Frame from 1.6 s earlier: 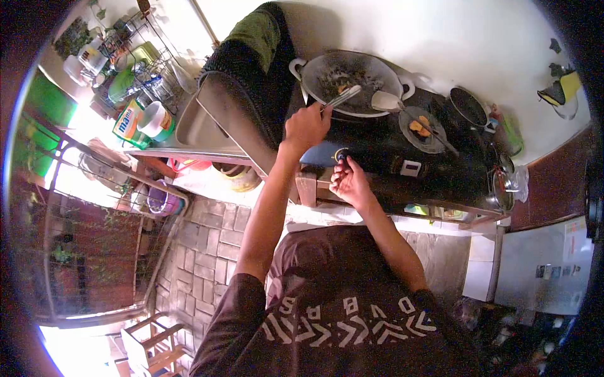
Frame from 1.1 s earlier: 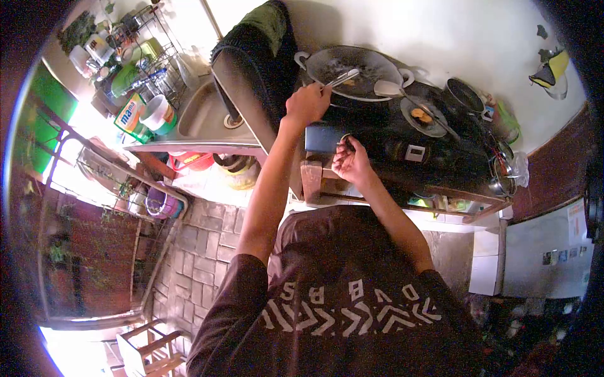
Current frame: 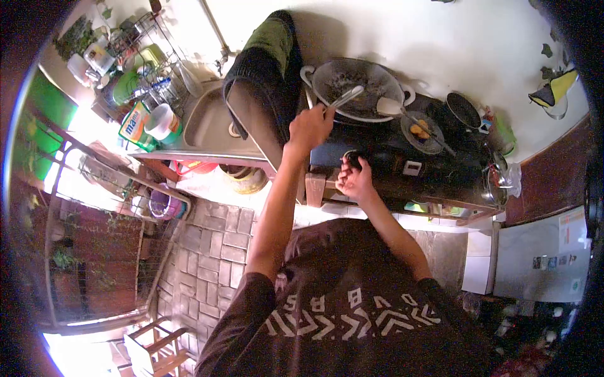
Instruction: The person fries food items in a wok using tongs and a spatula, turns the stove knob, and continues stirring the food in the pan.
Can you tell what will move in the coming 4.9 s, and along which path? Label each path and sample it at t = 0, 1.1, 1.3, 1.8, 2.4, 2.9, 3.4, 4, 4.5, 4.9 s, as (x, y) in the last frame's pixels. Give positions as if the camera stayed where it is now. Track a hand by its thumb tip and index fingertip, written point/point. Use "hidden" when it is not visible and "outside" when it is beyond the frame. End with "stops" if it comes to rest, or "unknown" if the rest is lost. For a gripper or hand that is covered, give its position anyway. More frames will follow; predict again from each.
metal tongs: (343, 100) (336, 110) (339, 105) (345, 101) (346, 102) (341, 92) (339, 104) (332, 126) (337, 120) (339, 116)
left hand: (334, 108)/(322, 115) (328, 125)/(321, 135) (331, 122)/(325, 133) (339, 117)/(332, 128) (343, 117)/(335, 127) (330, 106)/(320, 115) (332, 115)/(320, 121) (321, 142)/(318, 148) (331, 129)/(326, 136) (331, 128)/(327, 133)

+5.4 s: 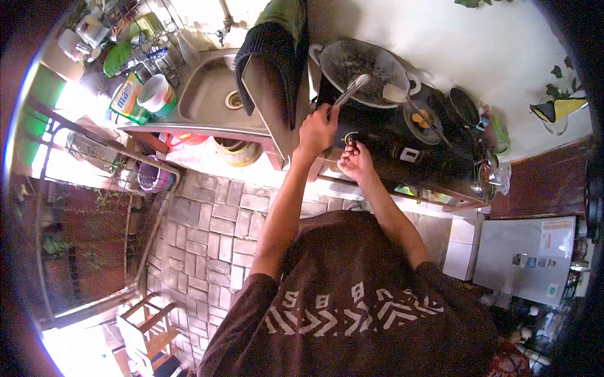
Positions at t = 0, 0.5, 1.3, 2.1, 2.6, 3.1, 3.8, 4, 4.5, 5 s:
metal tongs: (347, 93) (346, 83) (351, 79) (355, 79) (349, 91) (349, 80) (352, 79) (355, 70) (357, 68) (351, 68)
metal spatula: (415, 108) (415, 108) (415, 108) (412, 100) (405, 126) (395, 119) (409, 87) (390, 93) (409, 80) (408, 79)
golden fried food piece: (361, 79) (361, 79) (361, 79) (361, 79) (361, 79) (361, 79) (361, 79) (357, 80) (376, 70) (370, 70)
left hand: (337, 107)/(331, 114) (333, 98)/(328, 106) (346, 98)/(346, 112) (343, 94)/(336, 104) (339, 101)/(333, 110) (341, 92)/(334, 92) (345, 85)/(331, 92) (349, 76)/(336, 82) (355, 73)/(340, 79) (347, 71)/(334, 73)
right hand: (355, 141)/(353, 146) (358, 142)/(350, 146) (440, 133)/(443, 125) (415, 142)/(407, 140) (398, 155)/(397, 157) (393, 144)/(388, 141) (416, 110)/(417, 100) (406, 109)/(400, 102) (424, 101)/(421, 91) (420, 105)/(417, 95)

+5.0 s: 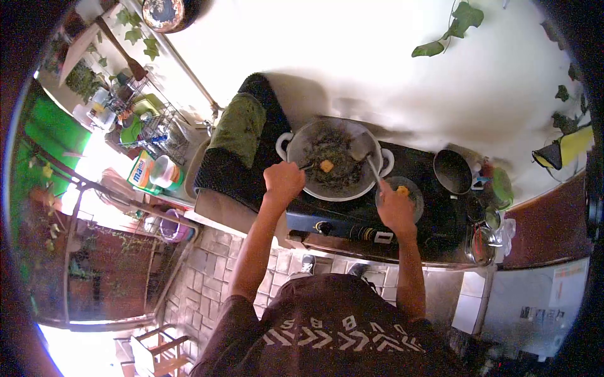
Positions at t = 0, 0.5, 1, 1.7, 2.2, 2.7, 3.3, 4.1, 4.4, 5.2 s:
metal spatula: (372, 165) (367, 169) (361, 176) (365, 170) (364, 167) (368, 169) (368, 167) (358, 174) (363, 175) (351, 175)
right hand: (382, 194)/(382, 181) (380, 198)/(381, 186) (378, 200)/(378, 187) (379, 197)/(381, 186) (377, 197)/(376, 184) (381, 198)/(382, 186) (378, 195)/(380, 182) (374, 202)/(374, 189) (378, 200)/(379, 188) (367, 210)/(366, 197)

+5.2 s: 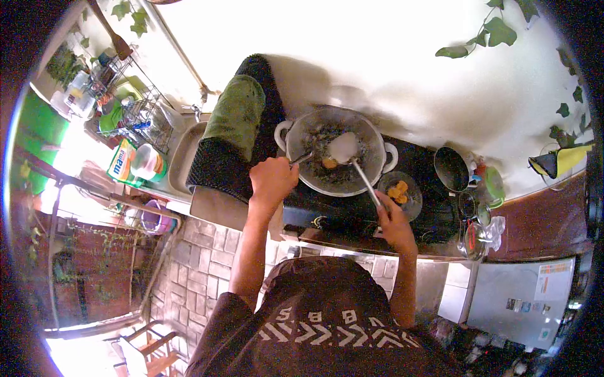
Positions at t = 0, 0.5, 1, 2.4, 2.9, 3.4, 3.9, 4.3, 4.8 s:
metal tongs: (301, 159) (315, 167) (314, 166) (319, 162) (320, 152) (310, 162) (310, 164) (308, 163) (305, 159)
metal spatula: (360, 171) (366, 165) (374, 168) (373, 169) (376, 167) (372, 165) (364, 171) (359, 168) (352, 171)
golden fried food piece: (329, 162) (333, 157) (333, 160) (333, 161) (343, 156) (332, 158) stops
left hand: (297, 166)/(283, 170) (311, 172)/(299, 175) (309, 171)/(295, 173) (310, 167)/(304, 170) (316, 160)/(304, 165) (305, 169)/(291, 174) (304, 172)/(290, 177) (302, 172)/(288, 177) (301, 167)/(288, 172)
right hand: (376, 207)/(374, 194) (378, 197)/(379, 185) (386, 197)/(387, 184) (388, 196)/(386, 183) (393, 198)/(393, 187) (389, 197)/(387, 184) (381, 201)/(380, 188) (377, 204)/(375, 188) (372, 207)/(367, 190)

